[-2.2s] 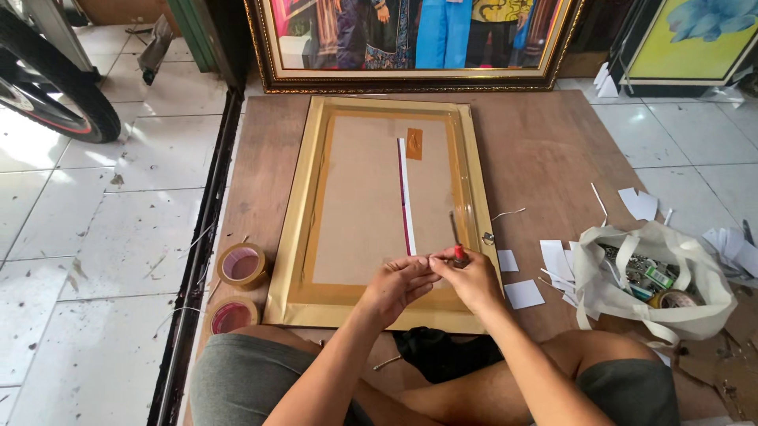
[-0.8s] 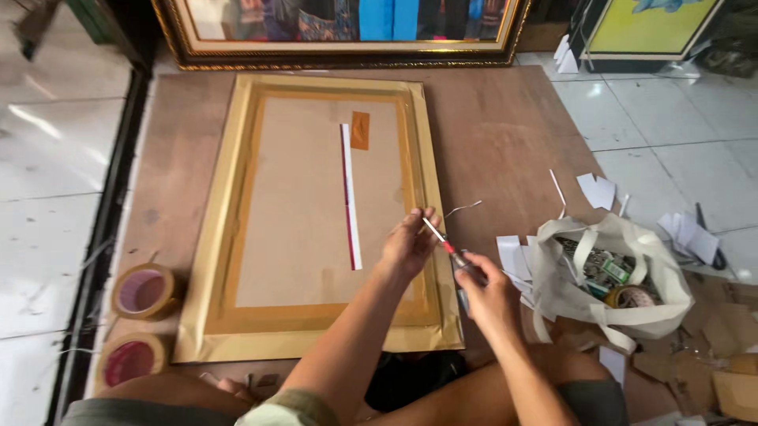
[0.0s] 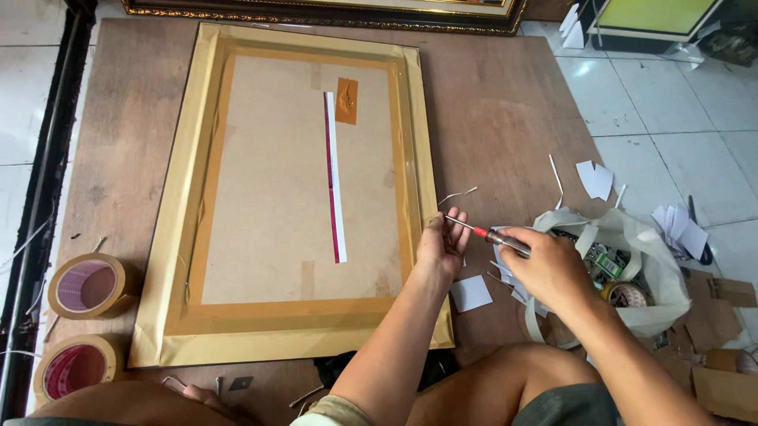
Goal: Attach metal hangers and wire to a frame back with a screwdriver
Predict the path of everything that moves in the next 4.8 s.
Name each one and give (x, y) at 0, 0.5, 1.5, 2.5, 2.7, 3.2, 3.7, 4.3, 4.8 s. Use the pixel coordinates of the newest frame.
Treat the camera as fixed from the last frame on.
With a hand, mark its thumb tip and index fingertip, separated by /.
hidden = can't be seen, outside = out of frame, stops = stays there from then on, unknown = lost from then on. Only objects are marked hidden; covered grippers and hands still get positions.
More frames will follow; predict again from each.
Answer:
red and black screwdriver: (491, 235) (477, 219) (454, 209) (452, 206) (445, 210) (455, 204) (456, 210) (452, 203) (450, 210)
left hand: (442, 216)/(447, 213) (437, 220)/(439, 215) (441, 222)/(440, 217) (283, 277)/(283, 283) (282, 280)/(279, 284) (281, 286)/(279, 285) (288, 292)/(292, 283) (293, 293)/(313, 267) (294, 298)/(312, 268)
right hand: (507, 246)/(504, 234) (502, 225)/(482, 218) (471, 199)/(461, 206) (463, 200)/(453, 194) (446, 195)/(471, 206) (469, 204)/(466, 196) (471, 204)/(465, 197) (461, 198)/(456, 176) (472, 210)/(453, 199)

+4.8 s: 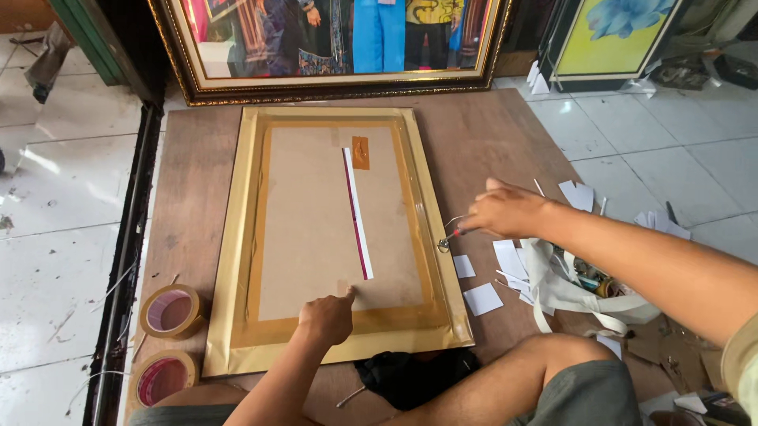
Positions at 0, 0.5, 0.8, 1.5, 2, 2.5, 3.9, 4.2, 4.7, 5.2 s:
right hand: (477, 229)/(461, 222) (482, 221)/(464, 225) (476, 223)/(474, 214) (469, 223)/(472, 221) (467, 228)/(470, 202) (476, 220)/(467, 212) (473, 226)/(458, 226) (466, 223)/(470, 217) (458, 220)/(467, 203) (460, 216)/(468, 210)

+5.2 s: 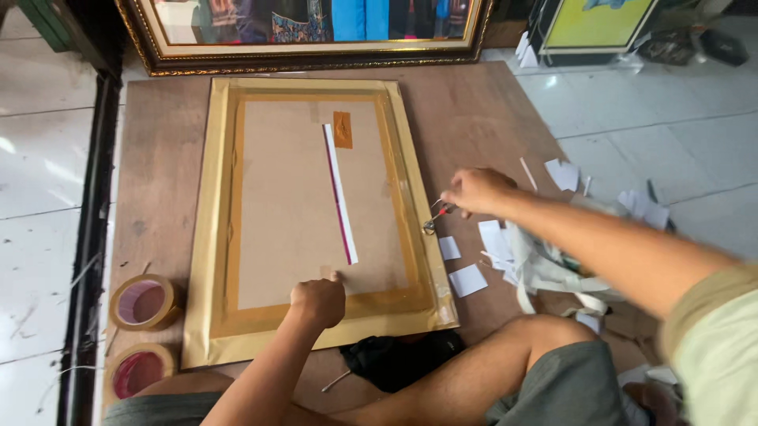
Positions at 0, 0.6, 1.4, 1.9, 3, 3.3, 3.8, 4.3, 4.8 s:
red and black screwdriver: (445, 209) (455, 202) (455, 208) (450, 211) (430, 206) (498, 215) (507, 234) (530, 227) (417, 244)
picture frame with taped backing: (315, 213) (315, 213) (315, 213) (315, 213) (315, 213) (320, 202) (361, 209) (390, 204) (397, 196)
left hand: (329, 302)/(331, 279) (331, 300)/(335, 279) (329, 299)/(332, 278) (330, 299)/(333, 277) (248, 292)/(244, 292) (210, 338)/(203, 334) (245, 344)/(243, 345) (300, 333)/(298, 342) (333, 261)/(328, 251)
right hand: (446, 193)/(454, 187) (460, 196)/(463, 192) (465, 205)/(462, 198) (456, 207)/(456, 204) (433, 199)/(425, 195) (490, 229)/(490, 237) (496, 241)/(486, 263) (518, 241)/(513, 260) (403, 252)/(404, 250)

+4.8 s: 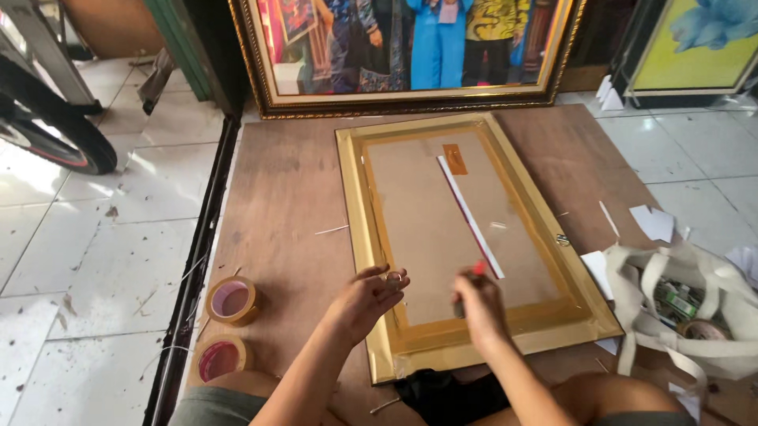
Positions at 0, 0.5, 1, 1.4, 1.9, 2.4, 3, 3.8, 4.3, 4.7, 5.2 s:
red and black screwdriver: (476, 275) (399, 245) (383, 247) (417, 260) (437, 279) (404, 293) (404, 293) (367, 258) (360, 256) (353, 256) (349, 254)
metal D-ring hanger: (394, 280) (378, 252) (363, 266) (361, 268) (362, 272) (365, 266) (365, 267) (360, 269) (354, 268) (349, 268) (347, 269)
left hand: (393, 280)/(389, 270) (352, 252)/(340, 233) (297, 238)/(290, 235) (324, 243)/(318, 237) (358, 262)/(365, 274) (360, 260)/(365, 262) (365, 257)/(371, 262) (380, 270)/(381, 265) stops
right hand: (462, 282)/(463, 279) (385, 258)/(386, 256) (366, 273)/(378, 264) (409, 282)/(413, 278) (436, 302)/(442, 285) (410, 310)/(410, 289) (412, 307)/(411, 292) (389, 262)/(374, 257) (382, 255)/(368, 257) (374, 250)/(360, 256) (365, 244)/(354, 255)

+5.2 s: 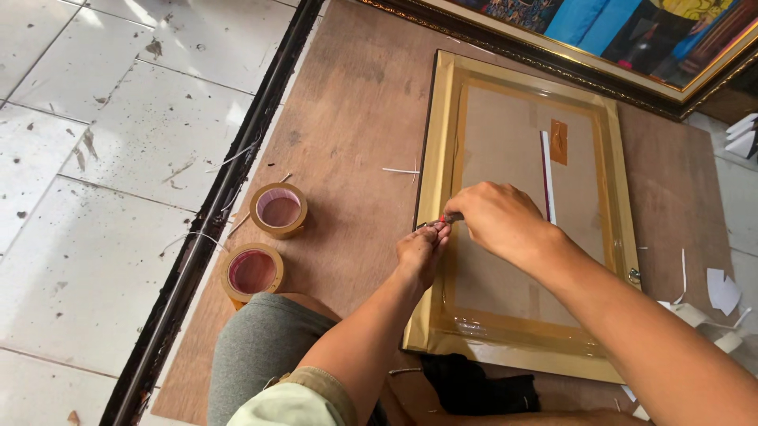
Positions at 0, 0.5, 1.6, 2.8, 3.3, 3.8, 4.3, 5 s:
red and black screwdriver: (448, 218) (441, 225) (464, 220) (457, 225) (460, 223) (461, 215) (455, 222) (450, 224)
left hand: (434, 230)/(439, 224) (453, 276)/(459, 264) (435, 295)/(438, 251) (431, 307)/(438, 255) (435, 304)/(441, 253) (431, 302)/(440, 252) (430, 297)/(440, 250) (425, 297)/(441, 251)
right hand: (473, 216)/(452, 222) (456, 202)/(461, 207) (477, 224)/(460, 212) (477, 222)/(454, 220) (471, 212)/(469, 214) (470, 213)/(462, 203) (461, 226)/(463, 222) (458, 213)/(466, 214)

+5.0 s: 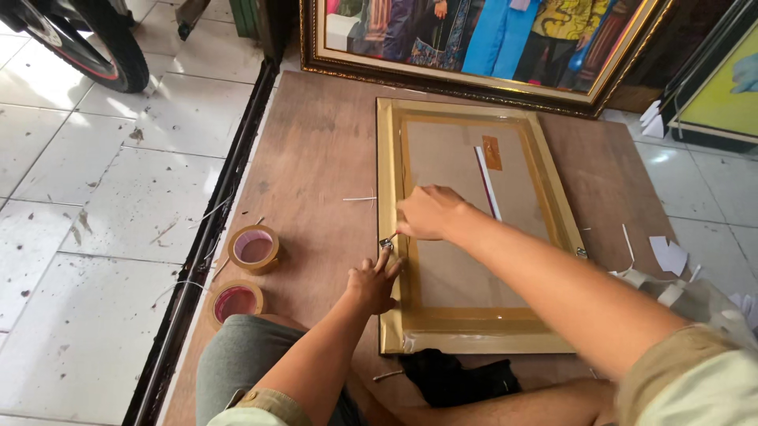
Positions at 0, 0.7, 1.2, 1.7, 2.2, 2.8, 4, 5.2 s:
right hand: (400, 221)/(409, 222) (410, 225)/(409, 231) (413, 232)/(405, 234) (410, 225)/(400, 231) (412, 224)/(408, 227) (412, 223)/(412, 225) (421, 219)/(418, 226) (393, 213)/(398, 218)

